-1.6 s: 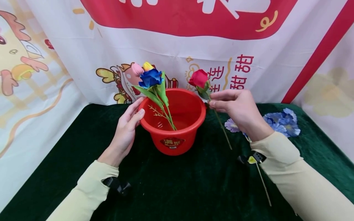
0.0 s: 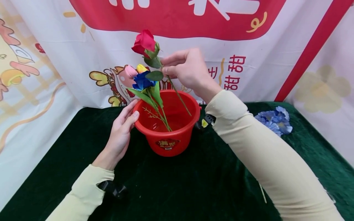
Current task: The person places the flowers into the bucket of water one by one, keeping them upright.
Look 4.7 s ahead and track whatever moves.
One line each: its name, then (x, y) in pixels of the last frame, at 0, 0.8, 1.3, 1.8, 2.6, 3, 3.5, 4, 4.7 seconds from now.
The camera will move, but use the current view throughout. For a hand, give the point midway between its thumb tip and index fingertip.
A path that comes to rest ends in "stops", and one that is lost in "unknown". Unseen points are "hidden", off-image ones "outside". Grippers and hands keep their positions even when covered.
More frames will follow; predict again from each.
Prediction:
red rose: (145, 44) (161, 72) (164, 74) (167, 80) (170, 81) stops
right hand: (160, 66) (165, 91) (165, 94) (168, 93) (188, 87) (207, 94) (229, 109) (239, 125) (241, 134)

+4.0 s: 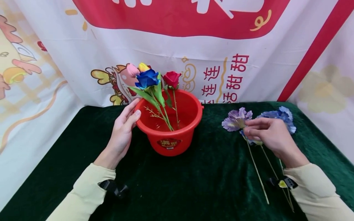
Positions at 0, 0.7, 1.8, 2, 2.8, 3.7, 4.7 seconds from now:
purple iris: (237, 120) (237, 120) (234, 117) (232, 115) (225, 105) (201, 77) (168, 53)
right hand: (241, 125) (243, 134) (239, 133) (238, 133) (233, 123) (210, 96) (181, 74)

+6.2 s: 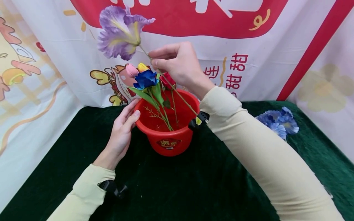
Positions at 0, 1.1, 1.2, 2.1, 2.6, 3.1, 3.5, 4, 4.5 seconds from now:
purple iris: (122, 33) (150, 60) (155, 62) (162, 67) stops
right hand: (148, 59) (162, 85) (163, 89) (169, 96) (190, 98) (219, 109) (247, 122) (262, 137) (260, 147)

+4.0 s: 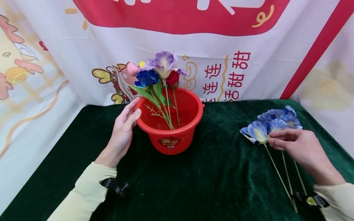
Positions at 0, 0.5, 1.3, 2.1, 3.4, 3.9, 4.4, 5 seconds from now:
blue iris: (261, 131) (261, 131) (255, 127) (244, 106) (191, 61) (172, 48) (173, 40) (179, 55)
right hand: (264, 136) (263, 147) (258, 143) (244, 121) (198, 80) (180, 66) (177, 62) (180, 77)

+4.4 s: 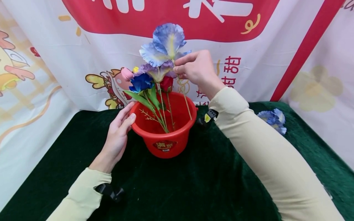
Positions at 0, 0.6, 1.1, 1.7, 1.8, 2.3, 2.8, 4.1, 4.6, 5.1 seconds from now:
blue iris: (166, 45) (173, 60) (178, 73) (189, 87) (188, 87) (188, 82) (184, 82) stops
right hand: (171, 67) (174, 81) (174, 93) (179, 94) (179, 94) (164, 103) (171, 110) (247, 119) (266, 128) (269, 142)

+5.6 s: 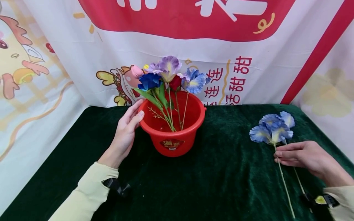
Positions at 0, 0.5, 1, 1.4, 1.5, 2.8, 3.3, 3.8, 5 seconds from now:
blue iris: (271, 131) (270, 125) (264, 108) (251, 92) (248, 90) (214, 54) (216, 56) (201, 75) (211, 88)
right hand: (273, 151) (270, 142) (262, 123) (250, 107) (248, 105) (208, 70) (206, 75) (196, 92) (206, 104)

